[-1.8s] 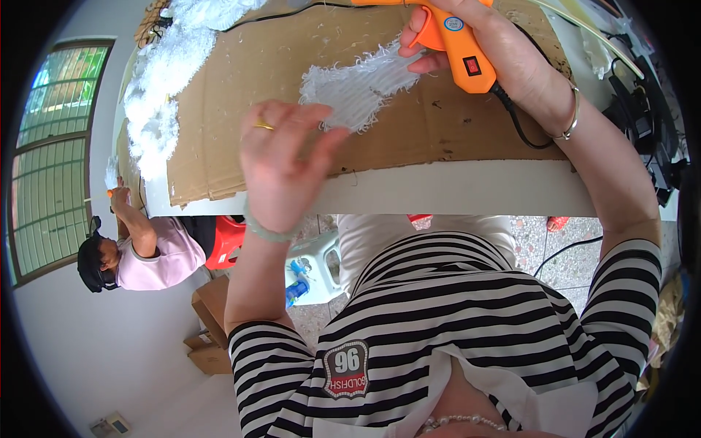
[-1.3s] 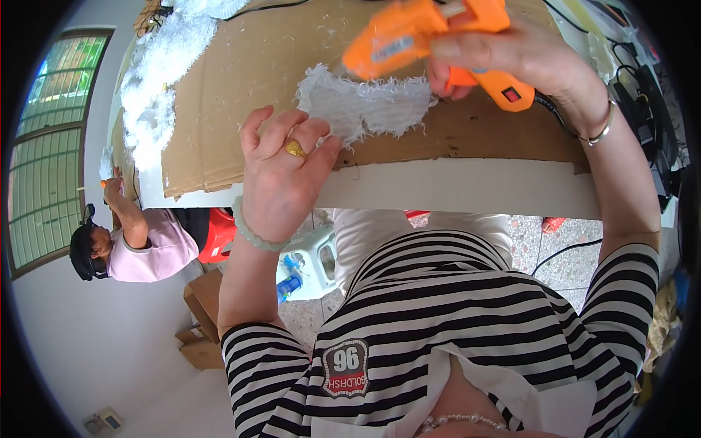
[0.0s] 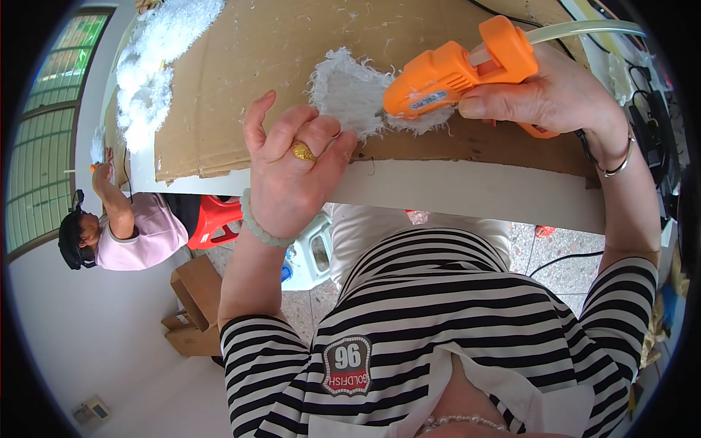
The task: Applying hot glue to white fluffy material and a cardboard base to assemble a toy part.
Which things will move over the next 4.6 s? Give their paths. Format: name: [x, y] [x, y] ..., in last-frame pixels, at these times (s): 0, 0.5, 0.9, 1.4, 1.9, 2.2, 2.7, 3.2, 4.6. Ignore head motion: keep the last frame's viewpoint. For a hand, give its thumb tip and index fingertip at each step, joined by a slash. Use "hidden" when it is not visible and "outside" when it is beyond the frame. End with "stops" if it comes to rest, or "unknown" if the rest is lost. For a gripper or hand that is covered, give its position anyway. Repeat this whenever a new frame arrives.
orange hot glue gun: [466, 72] [446, 83] [448, 79] [457, 70] [425, 87] [416, 90] [432, 88] [498, 44] [469, 32]
white fluffy fabric piece: [375, 101] [375, 101] [375, 101] [375, 101] [375, 101] [375, 101] [375, 101] [382, 99] [392, 89]
left hand: [338, 153]/[346, 140] [330, 145]/[343, 129] [305, 107]/[332, 86] [315, 106]/[343, 91] [307, 100]/[334, 84] [308, 100]/[333, 81] [311, 98]/[336, 84] [332, 120]/[341, 95] [331, 145]/[334, 127]
right hand: [467, 115]/[463, 89] [446, 123]/[443, 97] [451, 119]/[449, 86] [459, 112]/[453, 78] [427, 130]/[431, 105] [411, 138]/[417, 111] [430, 139]/[440, 112] [489, 75]/[497, 80] outside/[420, 9]

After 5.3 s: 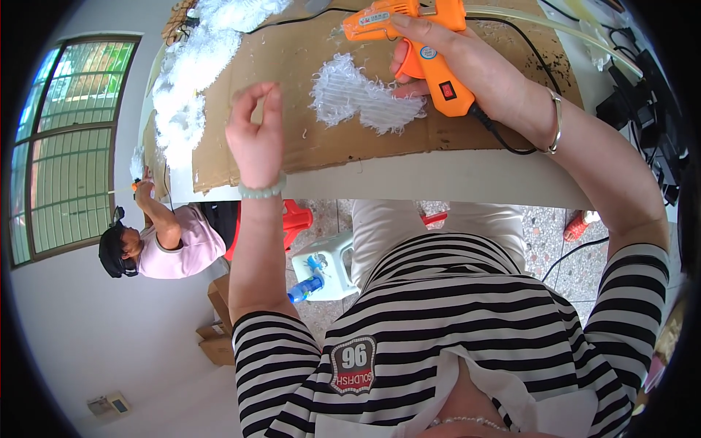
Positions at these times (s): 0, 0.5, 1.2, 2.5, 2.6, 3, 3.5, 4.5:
orange hot glue gun: [423, 39] [421, 39] [419, 39] [420, 40] [419, 40] [419, 39] [431, 18] [510, 45]
left hand: [278, 95]/[272, 90] [322, 122]/[321, 119] [297, 112]/[302, 95] [296, 92]/[306, 57] [300, 90]/[317, 59] [304, 82]/[321, 53] [298, 93]/[288, 93] [356, 143]/[351, 131]
right hand: [396, 17]/[389, 44] [395, 20]/[386, 44] [392, 23]/[392, 58] [391, 25]/[388, 58] [391, 26]/[390, 59] [391, 22]/[385, 46] outside/[388, 17] [510, 30]/[479, 69]

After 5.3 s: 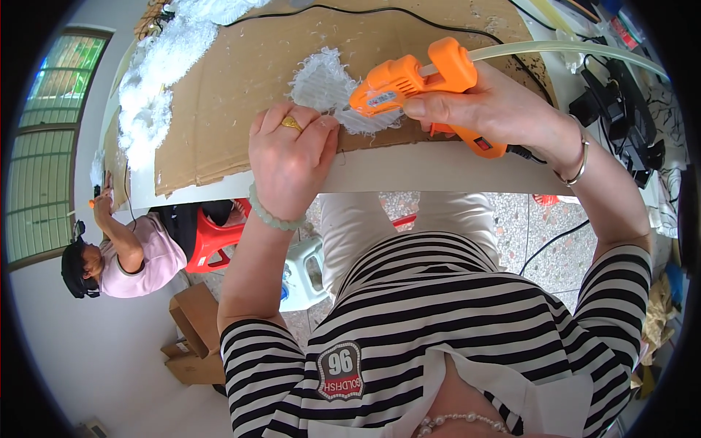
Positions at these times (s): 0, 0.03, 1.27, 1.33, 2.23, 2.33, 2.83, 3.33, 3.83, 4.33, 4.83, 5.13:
orange hot glue gun: [427, 85] [426, 85] [420, 87] [421, 88] [460, 79] [466, 67] [417, 38] [417, 46] [419, 46] [415, 47] [450, 25] [467, 77]
right hand: [408, 113]/[411, 105] [405, 115]/[409, 107] [404, 113]/[411, 114] [406, 114]/[411, 114] [443, 104]/[446, 104] [449, 83]/[446, 91] [406, 15]/[379, 41] [404, 24]/[385, 63] [403, 24]/[385, 57] [400, 28]/[382, 52] outside/[404, 11] [448, 96]/[441, 84]

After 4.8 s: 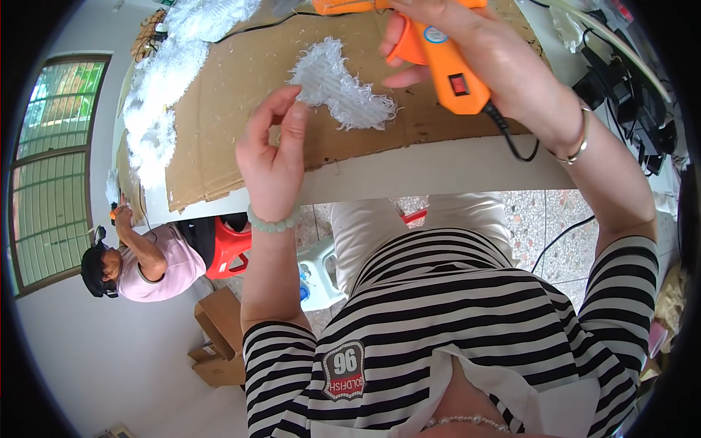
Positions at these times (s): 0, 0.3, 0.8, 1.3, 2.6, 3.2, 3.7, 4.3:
orange hot glue gun: [427, 22] [451, 79] [433, 87] [439, 90] [461, 74] [482, 65] [456, 25] outside
left hand: [306, 109]/[303, 99] [356, 169]/[343, 167] [383, 179]/[362, 167] [379, 170]/[359, 153] [367, 150]/[354, 130] [363, 142]/[351, 118] [378, 122]/[378, 114] [341, 104]/[348, 89]
right hand: outside/[377, 14] [429, 105]/[426, 88] [415, 117]/[422, 107] [426, 126]/[426, 110] [447, 109]/[444, 94] [462, 74]/[464, 88] [426, 0]/[427, 46] outside/[386, 11]

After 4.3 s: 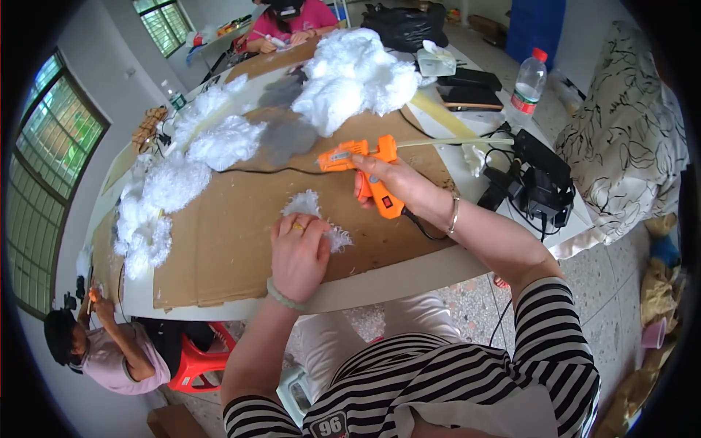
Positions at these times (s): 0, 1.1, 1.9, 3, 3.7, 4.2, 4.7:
orange hot glue gun: [368, 166] [380, 171] [380, 171] [381, 169] [380, 170] [348, 196] [345, 197]
white fluffy fabric piece: [314, 218] [304, 217] stops
left hand: [319, 240]/[325, 230] [314, 238]/[317, 230] [332, 276]/[322, 250] [285, 247]/[282, 236] [291, 255]/[291, 237] [302, 261]/[304, 242] [275, 230]/[277, 211]
right hand: [357, 154]/[352, 174] [364, 148]/[356, 172] [367, 149]/[360, 175] [367, 152]/[361, 178] [366, 153]/[360, 180] [337, 185]/[324, 208] [331, 186]/[322, 207]

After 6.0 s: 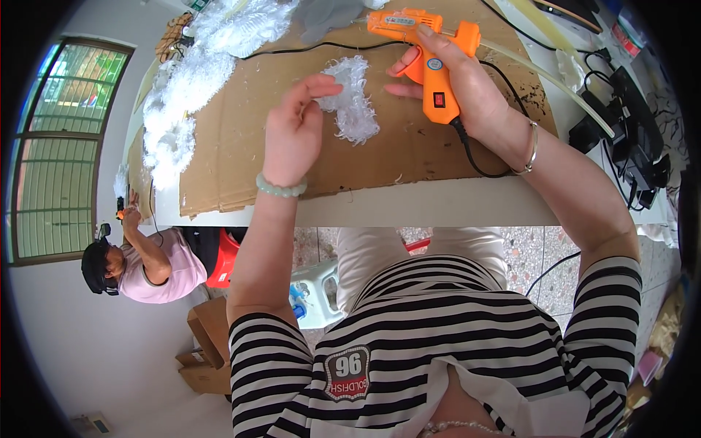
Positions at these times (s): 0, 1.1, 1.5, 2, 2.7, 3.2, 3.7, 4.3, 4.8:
white fluffy fabric piece: [349, 99] [347, 98] [347, 98] [356, 96] [357, 96] [362, 112] [192, 139] [166, 130] hidden
left hand: [318, 115]/[336, 88] [313, 60]/[338, 46] [309, 74]/[331, 59] [317, 78]/[333, 69] [313, 91]/[322, 64] [342, 108]/[359, 95] [192, 123]/[186, 116] [165, 129]/[155, 127] [174, 62]/[174, 64]
right hand: [424, 31]/[406, 52] [427, 28]/[407, 53] [426, 28]/[408, 54] [425, 29]/[407, 52] [419, 29]/[402, 50] [439, 23]/[420, 45] [438, 24]/[420, 52] [446, 26]/[429, 59] [432, 29]/[413, 61]

